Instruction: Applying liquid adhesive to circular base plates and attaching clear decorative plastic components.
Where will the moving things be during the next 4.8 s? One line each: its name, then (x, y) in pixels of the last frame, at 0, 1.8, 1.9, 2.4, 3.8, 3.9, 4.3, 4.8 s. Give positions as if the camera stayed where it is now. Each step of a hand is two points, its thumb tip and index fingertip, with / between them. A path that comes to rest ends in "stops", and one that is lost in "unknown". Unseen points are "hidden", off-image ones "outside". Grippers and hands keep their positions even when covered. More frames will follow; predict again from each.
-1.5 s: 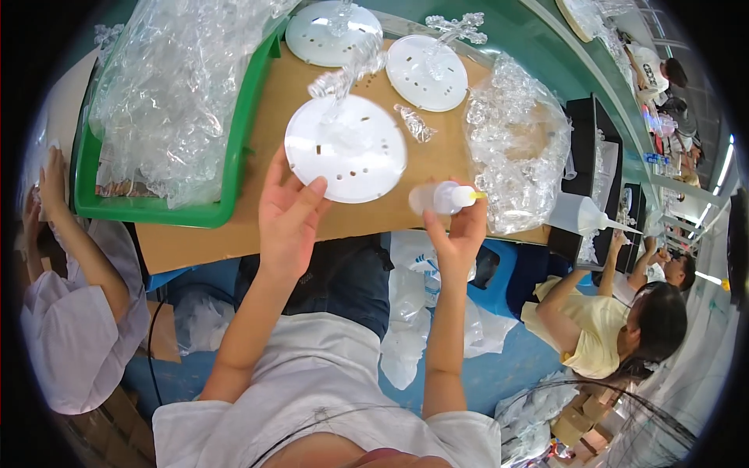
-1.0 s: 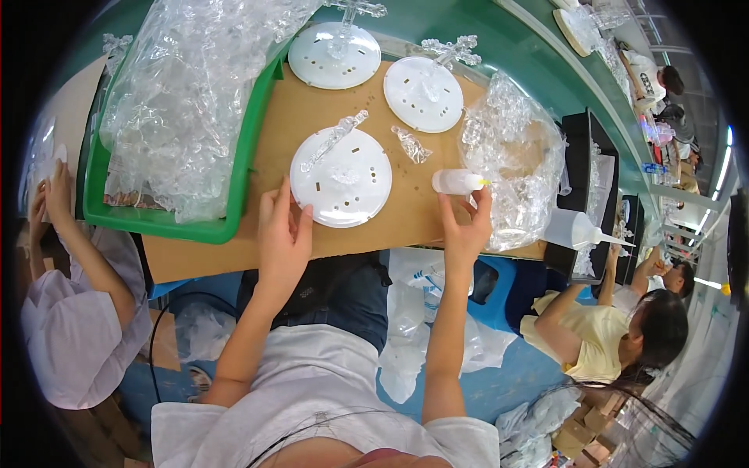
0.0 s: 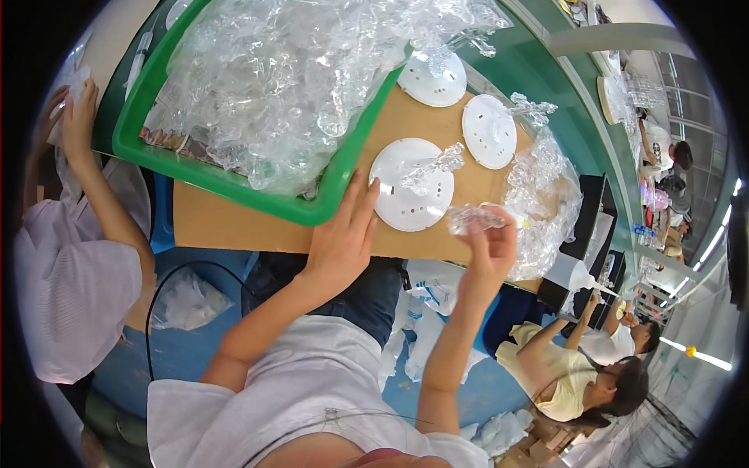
white round base plate with clear cross: (411, 185) (426, 195) (425, 195) (424, 196) (408, 185) stops
clear plastic figurine: (474, 219) (442, 215) (442, 214) (435, 213) (391, 185) stops
left hand: (369, 218)/(375, 180) (404, 224)/(405, 184) (409, 227)/(415, 192) (407, 228)/(417, 196) (193, 142)/(193, 119) (192, 154)/(192, 131) (316, 264)/(330, 251) (419, 282)/(430, 251)
right hand: (472, 217)/(482, 203) (442, 223)/(459, 209) (450, 219)/(461, 209) (441, 221)/(459, 209) (536, 264)/(551, 253) (588, 263)/(594, 254) (525, 173)/(533, 174) (507, 272)/(525, 255)

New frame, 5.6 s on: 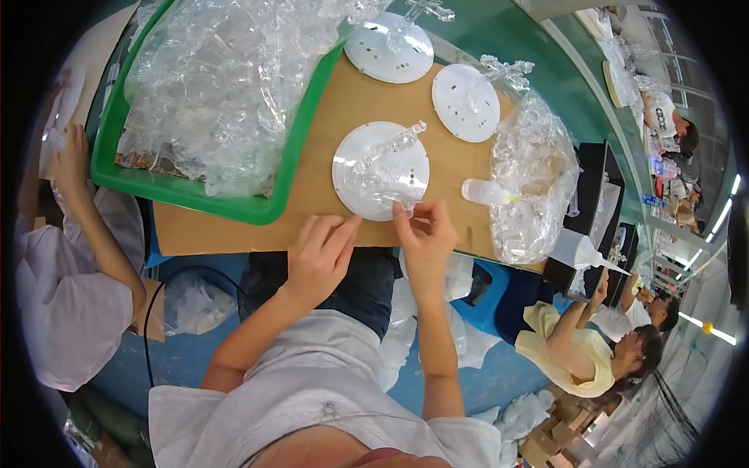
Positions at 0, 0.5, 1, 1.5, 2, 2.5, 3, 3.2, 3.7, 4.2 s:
white round base plate with clear cross: (380, 171) (380, 171) (380, 171) (380, 171) (380, 171) (380, 171) (388, 175) (397, 179) stops
small glue bottle with yellow tip: (485, 192) (485, 192) (465, 239) (390, 257) (374, 261) (368, 262) (391, 272) (373, 261) (369, 258) (377, 263)
clear plastic figurine: (358, 177) (358, 177) (358, 177) (358, 177) (358, 177) (358, 177) (365, 183) (373, 185) (368, 186) (375, 190)
small clear plastic ornament: (398, 201) (393, 198) (393, 198) (393, 198) (393, 198) (393, 198) (400, 200) (408, 202) (407, 199) (416, 190)
left hand: (348, 233)/(357, 218) (355, 229)/(374, 198) (345, 224)/(368, 196) (342, 223)/(371, 194) (339, 223)/(372, 193) (338, 222)/(368, 192) (338, 230)/(353, 206) (334, 206)/(345, 186) (338, 204)/(353, 183) (333, 223)/(352, 203)
right hand: (397, 205)/(412, 211) (428, 218)/(451, 214) (439, 236)/(461, 228) (371, 260)/(388, 258) (355, 264)/(372, 261) (349, 267)/(366, 263) (368, 276)/(382, 269) (354, 268)/(369, 259) (349, 265)/(365, 259) (358, 270)/(372, 265)

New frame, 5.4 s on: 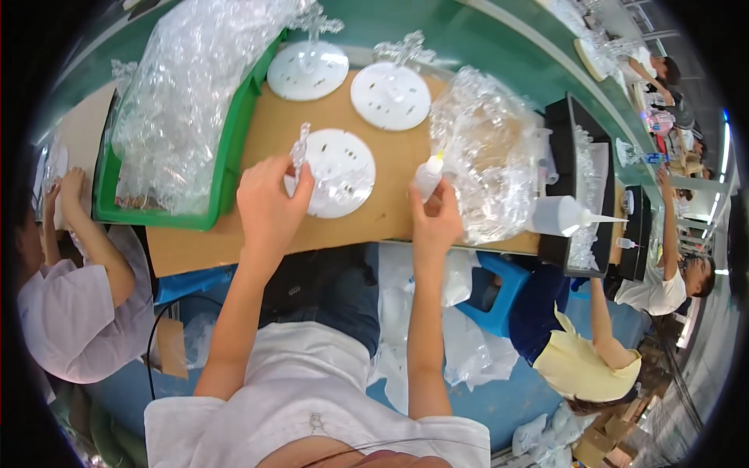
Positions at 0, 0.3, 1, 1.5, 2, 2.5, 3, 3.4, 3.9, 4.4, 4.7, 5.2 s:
white round base plate with clear cross: (331, 173) (364, 88) outside (502, 49) stops
small glue bottle with yellow tip: (427, 178) (441, 168) (434, 160) stops
white round base plate with clear cross: hidden outside outside outside (307, 140) (287, 175) (287, 175) (287, 175) (288, 174) (335, 197) (337, 203) (341, 198)
clear plastic figurine: hidden hidden hidden hidden hidden hidden hidden (163, 175) (360, 208) (379, 205) (384, 211) (369, 220)
left hand: (309, 167)/(292, 160) (297, 72)/(284, 77) outside outside (316, 66)/(315, 65) (161, 162)/(159, 159) (196, 143)/(202, 115) (173, 192)/(171, 163) (310, 240)/(291, 200) (310, 228)/(290, 188) (326, 228)/(327, 203) (343, 251)/(340, 213)
right hand: (412, 191)/(432, 181) (418, 173)/(444, 164) (415, 218)/(442, 197) (420, 233)/(434, 217) (440, 250)/(447, 237) (428, 272)/(435, 257) (402, 266)/(407, 251) (394, 276)/(400, 261) (353, 212)/(352, 201) (376, 202)/(381, 198) (379, 207)/(384, 201) (353, 218)/(372, 207)

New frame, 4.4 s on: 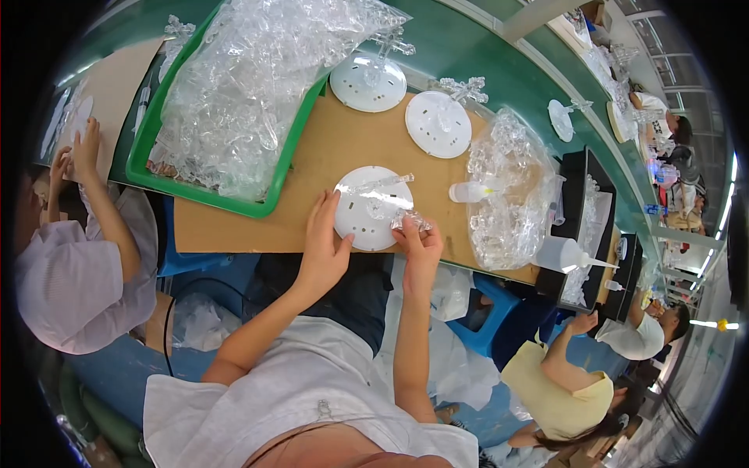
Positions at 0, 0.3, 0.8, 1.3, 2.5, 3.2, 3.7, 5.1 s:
white round base plate with clear cross: (373, 208) (376, 214) (389, 212) (395, 214) (406, 213) (401, 216) (370, 183) (367, 180)
clear plastic figurine: (411, 222) (416, 229) (411, 236) (414, 244) (424, 249) (413, 245) (371, 195) (345, 182)
left hand: (346, 232)/(335, 191) (364, 235)/(366, 212) (381, 260)/(383, 225) (381, 261)/(384, 229) (379, 264)/(388, 221) (374, 267)/(382, 221) (347, 220)/(345, 195) (342, 243)/(349, 224)
right hand: (409, 219)/(412, 216) (413, 224)/(417, 220) (397, 232)/(412, 225) (402, 235)/(418, 231) (406, 242)/(425, 240) (404, 236)/(422, 238) (352, 191)/(376, 188) (390, 214)/(402, 218)

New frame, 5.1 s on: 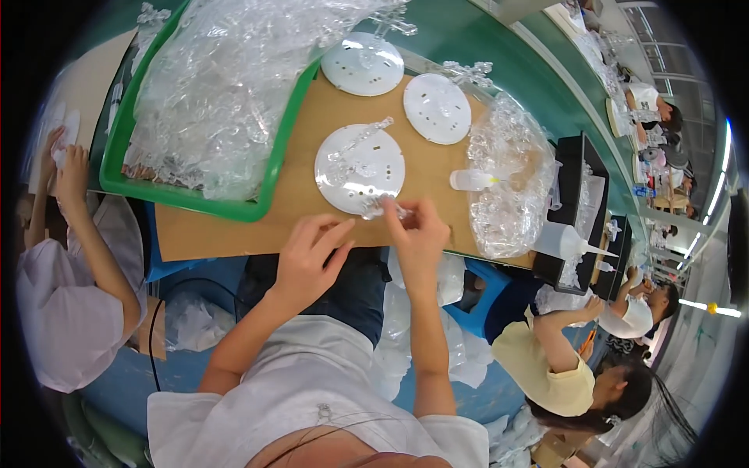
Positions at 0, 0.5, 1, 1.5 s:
small glue bottle with yellow tip: (472, 180) (472, 180) (472, 180) (467, 197)
small clear plastic ornament: (384, 209) (370, 191) stops
left hand: (340, 240)/(346, 221) (338, 227)/(351, 202) (339, 229)/(350, 199) (350, 235)/(362, 203)
right hand: (388, 206)/(400, 210) (370, 187)/(385, 196) (389, 192)/(410, 193) (447, 199)/(469, 199)

